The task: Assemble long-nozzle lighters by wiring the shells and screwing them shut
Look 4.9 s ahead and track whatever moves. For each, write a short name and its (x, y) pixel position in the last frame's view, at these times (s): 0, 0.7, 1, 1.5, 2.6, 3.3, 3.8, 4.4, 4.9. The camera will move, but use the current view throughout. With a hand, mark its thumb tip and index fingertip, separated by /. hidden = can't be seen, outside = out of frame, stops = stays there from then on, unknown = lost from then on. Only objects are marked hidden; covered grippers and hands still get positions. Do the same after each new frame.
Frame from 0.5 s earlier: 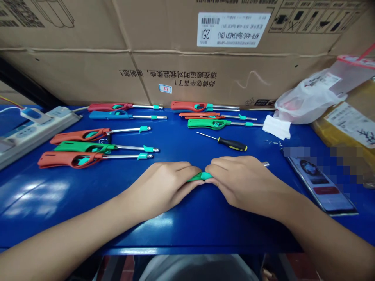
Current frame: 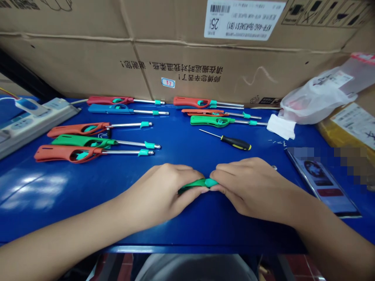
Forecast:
green long-nozzle lighter: (200, 183) (202, 185) (201, 186) (202, 179) (201, 169) (201, 161) (200, 153) (184, 104) (199, 104)
left hand: (206, 191)/(207, 191) (202, 192)/(202, 191) (202, 190)/(202, 191) (198, 182)/(200, 176) (198, 177)/(196, 166) (194, 168)/(197, 159) (187, 158)/(184, 154) (177, 111)/(175, 105) (194, 112)/(194, 102)
right hand: (223, 183)/(222, 191) (223, 184)/(217, 191) (222, 180)/(214, 187) (222, 175)/(212, 178) (213, 169)/(208, 168) (215, 165)/(205, 156) (216, 159)/(207, 140) unknown

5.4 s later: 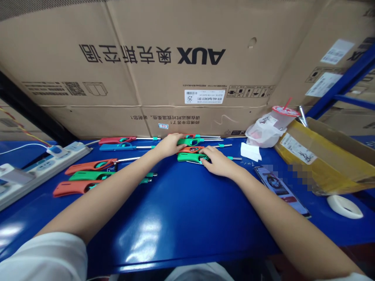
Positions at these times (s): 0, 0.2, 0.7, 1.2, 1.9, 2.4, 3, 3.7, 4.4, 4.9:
green lighter shell half: (193, 157) (193, 157) (196, 158) (189, 162) (187, 191) (187, 178) (187, 178) (186, 178) (172, 181) hidden
green lighter shell half: (193, 158) (193, 159) (196, 160) (189, 164) (187, 193) (184, 193) (185, 193) (187, 195) (182, 197) (183, 186)
metal nozzle with wires: (230, 158) (228, 159) (222, 159) (222, 161) (223, 182) (212, 186) (212, 186) (212, 186) (238, 184) (240, 184)
clear lighter fuel tank: hidden hidden hidden hidden hidden (175, 190) (175, 191) (178, 191) (175, 194) (179, 183)
small teal trigger piece: hidden hidden hidden hidden (195, 162) (195, 162) (194, 162) (203, 173) hidden hidden
right hand: (198, 162)/(198, 154) (206, 156)/(204, 151) (222, 160)/(221, 154) (228, 163)/(223, 163) (229, 185)/(223, 184) (212, 178)/(212, 178) (201, 165)/(194, 159) (204, 174)/(203, 175) (194, 196)/(193, 197) (196, 187)/(197, 189)

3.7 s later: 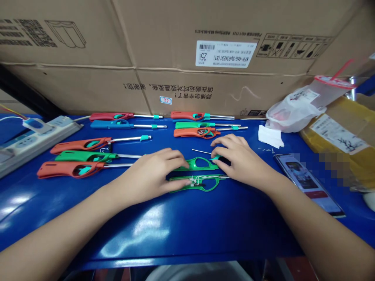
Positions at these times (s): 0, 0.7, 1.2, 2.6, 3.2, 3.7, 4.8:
green lighter shell half: (195, 164) (176, 167) hidden (195, 191) stops
green lighter shell half: (195, 183) (188, 185) (189, 172) (195, 173) (195, 168) (198, 171) (199, 168)
metal nozzle with wires: (226, 177) (261, 174) (265, 175) (266, 174) (222, 169) (236, 172) (229, 173)
clear lighter fuel tank: (184, 180) (181, 182) (185, 169) (194, 170) (183, 158) stops
left hand: (189, 183)/(188, 171) (162, 179)/(162, 173) unknown
right hand: (215, 160)/(214, 161) (204, 186)/(202, 187) (206, 175)/(207, 177) (206, 171)/(207, 178) (216, 170)/(211, 171) (233, 171)/(235, 173) (223, 171)/(222, 175)

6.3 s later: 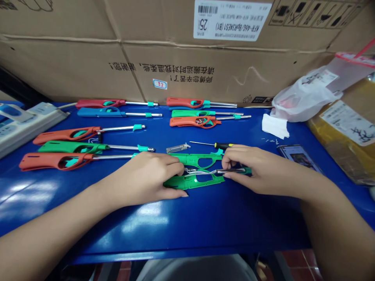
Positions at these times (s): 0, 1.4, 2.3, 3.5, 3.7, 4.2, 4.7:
metal nozzle with wires: (234, 171) (236, 175) (231, 172) (221, 178) (221, 178) (250, 171) (253, 170)
left hand: (186, 194)/(177, 180) (185, 193)/(174, 178) (185, 184)/(184, 173) stops
right hand: (228, 173)/(227, 173) (223, 175)/(226, 183) (217, 175)/(222, 181) (217, 183)/(221, 191) (216, 182)/(216, 189) (201, 188)/(197, 186) (202, 184)/(200, 184)

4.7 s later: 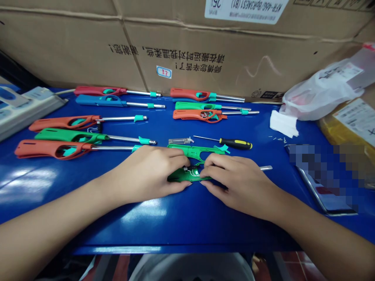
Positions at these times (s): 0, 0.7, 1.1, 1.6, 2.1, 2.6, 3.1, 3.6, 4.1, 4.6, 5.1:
green lighter shell half: (189, 175) (190, 175) (191, 174) (194, 175) (192, 174) (190, 173) (189, 173) (190, 173) (191, 172) (196, 168) (195, 167)
metal nozzle with wires: (261, 169) (242, 171) (238, 169) (239, 165) (236, 162) (234, 166) (234, 168) (234, 169) (234, 169) (235, 166) (234, 166)
left hand: (188, 180)/(185, 170) (187, 180)/(184, 170) (187, 180)/(186, 170) (193, 181)/(196, 167) (186, 171)/(195, 169) (181, 173)/(194, 163) (184, 180)/(189, 169) (185, 181)/(189, 170) (188, 178)/(191, 168) (190, 173)/(194, 160) (191, 172)/(194, 159)
right hand: (206, 180)/(203, 180) (213, 174)/(210, 177) (223, 169)/(222, 166) (221, 162)/(222, 162) (221, 154)/(224, 156) (217, 161)/(219, 163) (216, 166)/(217, 168) (216, 169)/(216, 170) (215, 169)/(215, 169) (216, 163)/(218, 164) (216, 163)/(217, 165)

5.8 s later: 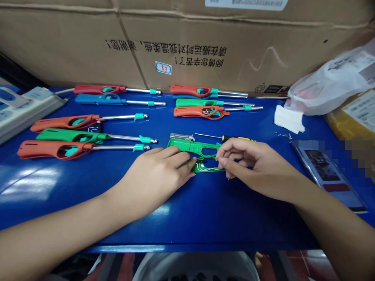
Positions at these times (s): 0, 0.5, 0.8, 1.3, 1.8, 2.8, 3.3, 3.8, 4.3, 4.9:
green lighter shell half: (197, 166) (197, 167) (196, 168) (196, 166) (197, 170) (204, 170) (200, 172) (203, 170) stops
metal nozzle with wires: (237, 164) (246, 167) (243, 166) (242, 168) (242, 170) (236, 172) (234, 173) stops
left hand: (193, 172)/(194, 161) (191, 173)/(192, 164) (190, 173)/(193, 166) (190, 172)/(192, 166) (191, 176)/(194, 169) (200, 177)/(203, 177) (202, 176)/(205, 177) (200, 179)/(204, 178) (202, 180)/(206, 181) (201, 179)/(212, 177)
right hand: (218, 161)/(218, 162) (237, 166)/(236, 167) (231, 167)/(232, 171) (231, 167)/(232, 174) (229, 170)/(231, 178) (221, 171)/(218, 173) (221, 173)/(216, 175) (221, 173)/(217, 173) (219, 174)/(218, 174) (223, 171)/(218, 171)

